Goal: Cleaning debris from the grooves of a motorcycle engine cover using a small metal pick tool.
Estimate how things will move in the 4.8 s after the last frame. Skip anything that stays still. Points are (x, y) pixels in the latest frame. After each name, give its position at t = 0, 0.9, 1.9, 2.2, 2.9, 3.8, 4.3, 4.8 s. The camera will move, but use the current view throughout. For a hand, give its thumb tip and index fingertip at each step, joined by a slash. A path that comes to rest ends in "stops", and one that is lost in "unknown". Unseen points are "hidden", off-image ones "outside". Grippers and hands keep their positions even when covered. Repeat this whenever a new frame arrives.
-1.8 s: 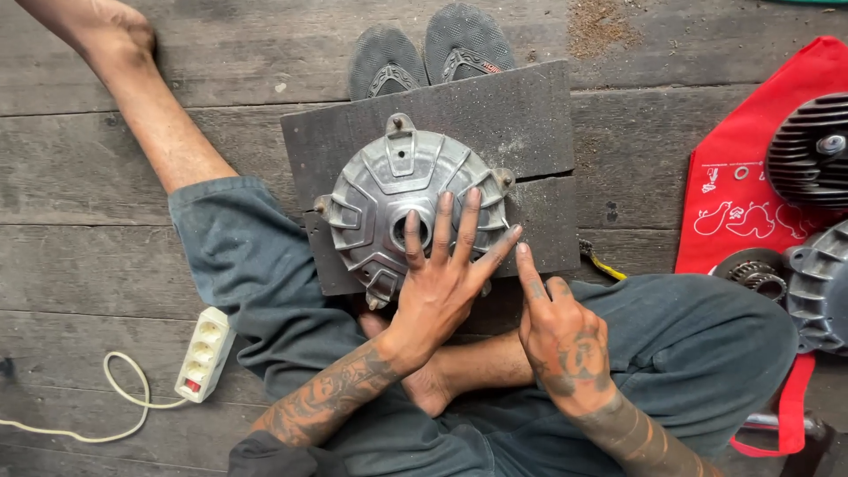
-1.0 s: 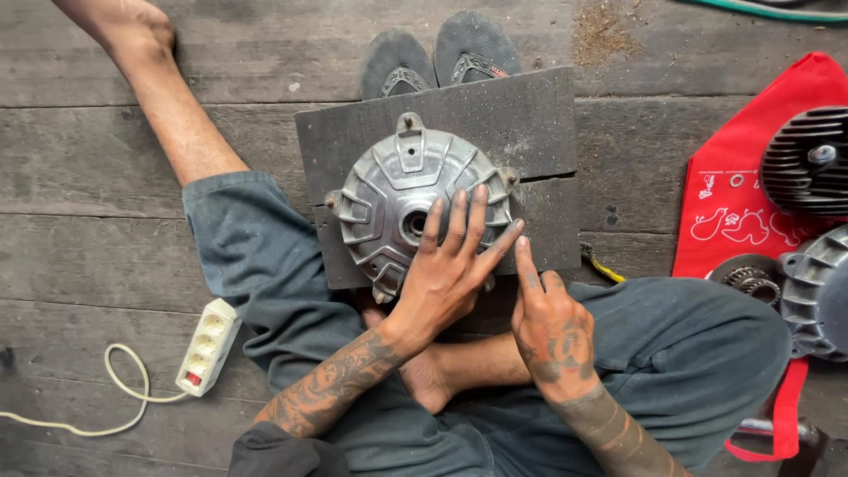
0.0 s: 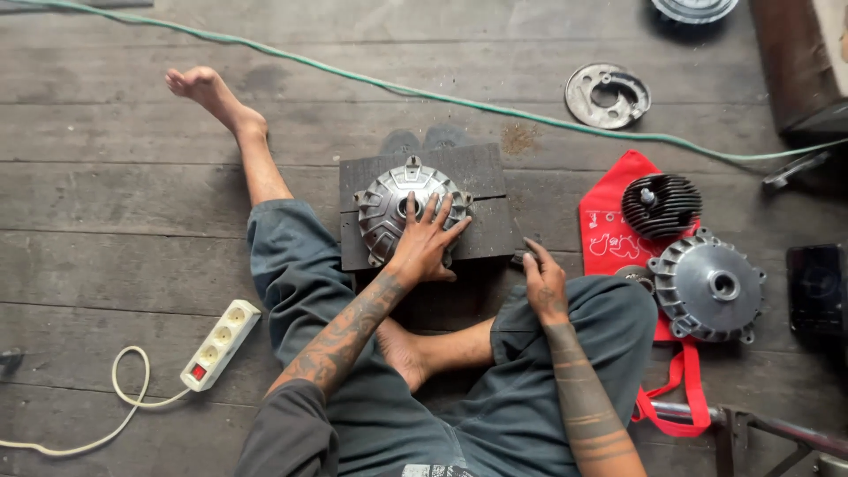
ribbed silver engine cover: (412, 212) (412, 216) (401, 222) (401, 220) (389, 218) (403, 232) (403, 228) (401, 235)
thin metal pick tool: (526, 242) (522, 251) (514, 267) (516, 277) (510, 258) (476, 261) (470, 253) (463, 254)
left hand: (448, 277)/(467, 219) (456, 230)/(447, 189) (441, 207)/(426, 182) (440, 206)/(424, 180) (438, 245)/(438, 217) (433, 299)/(451, 248) (441, 285)/(456, 231) (446, 283)/(458, 236)
right hand: (528, 257)/(526, 238) (523, 265)/(520, 247) (513, 275)/(515, 253) (506, 291)/(514, 263) (501, 269)/(514, 245) (475, 277)/(473, 260) (475, 276)/(472, 252) (468, 277)/(465, 251)

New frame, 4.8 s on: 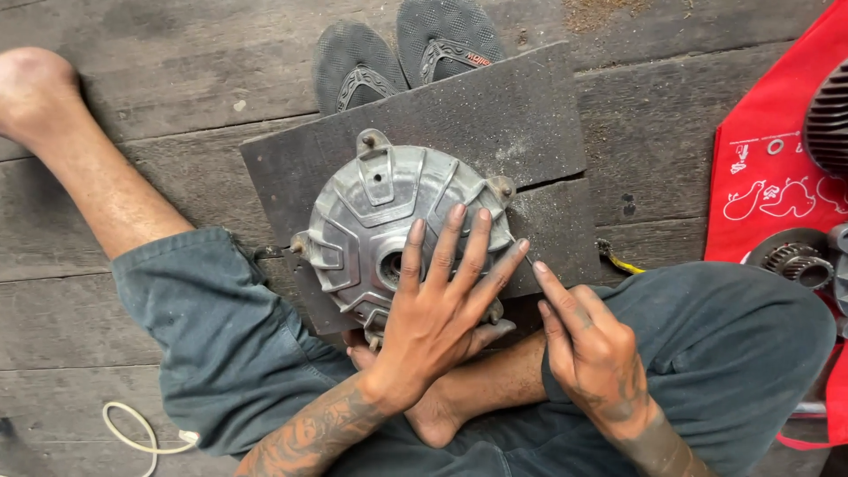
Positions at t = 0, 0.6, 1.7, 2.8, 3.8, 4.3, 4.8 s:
thin metal pick tool: (535, 265) (530, 267) (529, 268) (521, 263) (519, 260) (530, 254) (530, 246)
left hand: (510, 323)/(525, 242) (504, 302)/(523, 241) (498, 290)/(527, 244) (488, 289)/(519, 239) (494, 299)/(516, 236) (497, 290)/(519, 245) (495, 291)/(521, 239)
right hand: (548, 311)/(539, 267) (552, 335)/(533, 272) (546, 322)/(532, 276) (539, 322)/(521, 269) (536, 308)/(519, 265) (565, 302)/(537, 263) (573, 284)/(541, 247)

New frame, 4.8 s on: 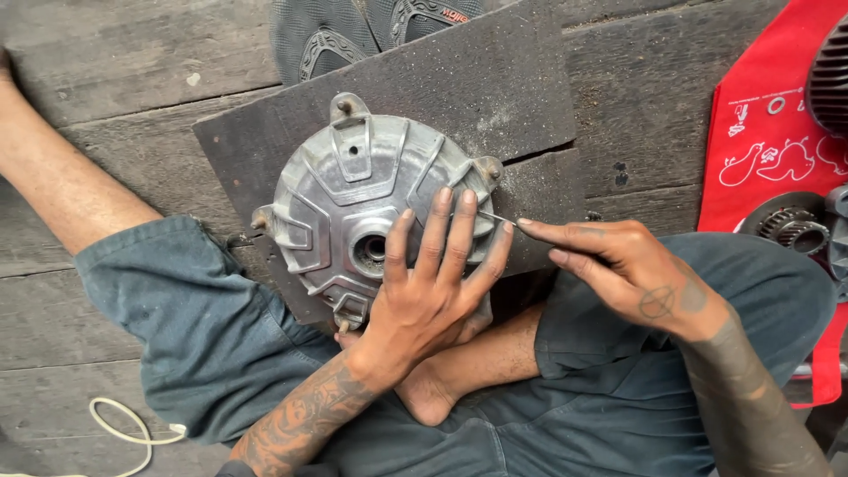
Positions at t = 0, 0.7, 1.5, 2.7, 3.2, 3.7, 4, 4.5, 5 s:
ribbed silver engine cover: (380, 219) (368, 226) (390, 254) (413, 195) (381, 131) (402, 215) (374, 170) (369, 161) (363, 201)
thin metal pick tool: (517, 224) (499, 233) (636, 235) (717, 331) (746, 340) (750, 343) (740, 324) (743, 296) (688, 215)
left hand: (481, 274)/(506, 218) (479, 293)/(495, 218) (527, 288)/(524, 233) (539, 203)/(524, 141) (524, 133)/(491, 85) (495, 195)/(501, 110) (426, 173)/(366, 84) (397, 185)/(367, 70) (390, 223)/(366, 121)
right hand: (563, 263)/(528, 225) (526, 277)/(502, 237) (642, 266)/(636, 222) (713, 359)/(713, 305) (742, 366)/(743, 313) (756, 370)/(741, 315) (745, 350)/(735, 297) (736, 328)/(728, 268) (682, 253)/(679, 200)

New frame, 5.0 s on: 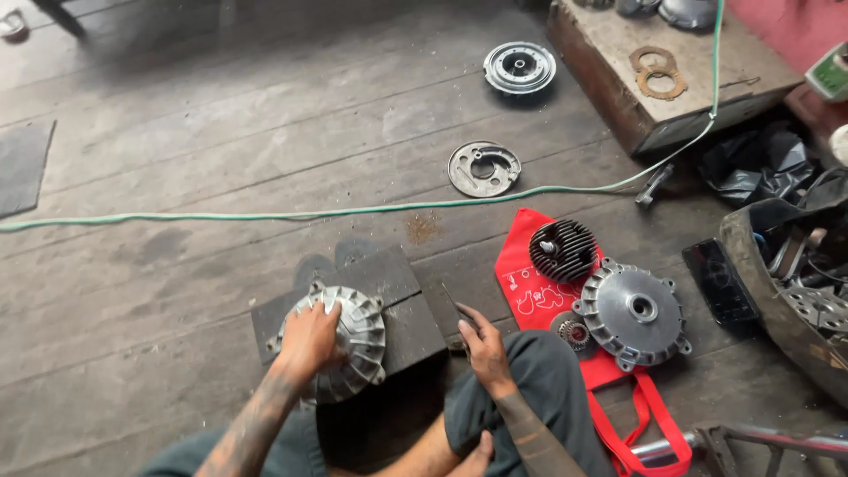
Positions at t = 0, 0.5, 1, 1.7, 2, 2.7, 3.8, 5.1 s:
ribbed silver engine cover: (331, 342) (320, 327) (322, 315) (325, 334) (324, 335) (325, 350) stops
thin metal pick tool: (458, 310) (441, 307) (420, 321) (411, 362) (394, 359) (405, 352) (392, 364) (391, 359)
left hand: (344, 355)/(336, 304) (355, 341)/(348, 296) (354, 363)/(359, 308) (333, 385)/(369, 348) (358, 383)/(379, 344) (361, 377)/(385, 345) (371, 373)/(383, 348) (373, 376)/(384, 349)
right hand: (463, 325)/(456, 308) (443, 328)/(445, 298) (421, 342)/(420, 316) (418, 387)/(414, 362) (403, 382)/(395, 359) (425, 364)/(408, 348) (418, 384)/(394, 359) (410, 377)/(394, 355)

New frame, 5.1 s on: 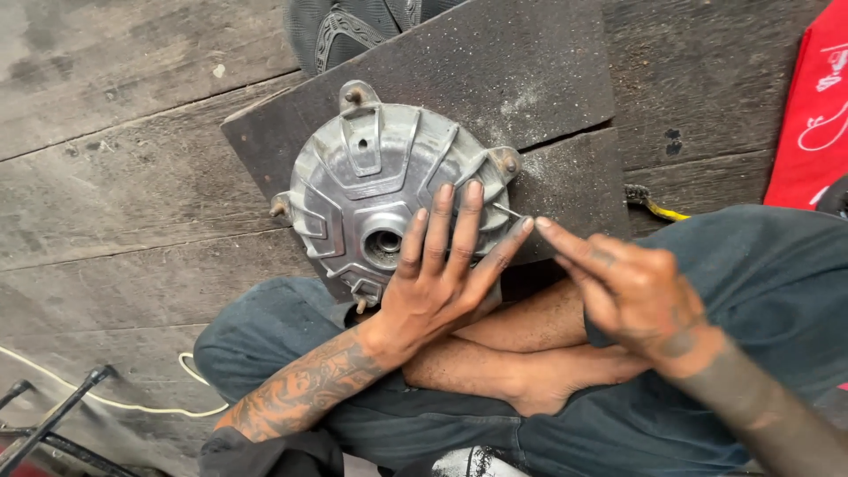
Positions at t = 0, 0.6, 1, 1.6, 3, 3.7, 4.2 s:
ribbed silver engine cover: (399, 207) (393, 202) (392, 199) (389, 192) (384, 197) (373, 218) (378, 227)
thin metal pick tool: (534, 221) (527, 213) (524, 212) (525, 205) (536, 217) (568, 243) (605, 260)
left hand: (497, 251)/(523, 212) (492, 254)/(517, 205) (491, 257)/(512, 204) (484, 249)/(511, 197) (475, 255)/(510, 218) (474, 284)/(493, 227) (436, 229)/(375, 132)
right hand: (571, 263)/(544, 224) (564, 260)/(539, 220) (553, 254)/(533, 217) (559, 244)/(532, 206) (590, 247)/(545, 219) (592, 299)/(573, 247) (611, 294)/(601, 253)

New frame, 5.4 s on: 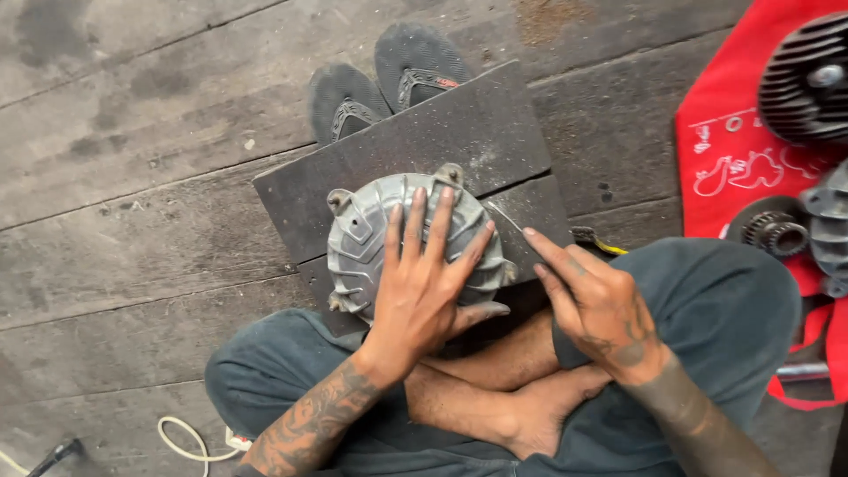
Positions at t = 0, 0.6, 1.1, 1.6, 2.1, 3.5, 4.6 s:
thin metal pick tool: (523, 232) (512, 238) (514, 239) (508, 236) (506, 235) (510, 237) (505, 232)
left hand: (507, 312)/(492, 223) (476, 309)/(502, 218) (483, 299)/(501, 218) (480, 300)/(496, 216) (482, 299)/(496, 215) (479, 304)/(503, 224) (475, 305)/(499, 219)
right hand: (539, 270)/(524, 237) (542, 284)/(518, 241) (553, 294)/(520, 242) (543, 289)/(513, 239) (538, 289)/(511, 238) (552, 282)/(515, 240) (543, 275)/(509, 232)

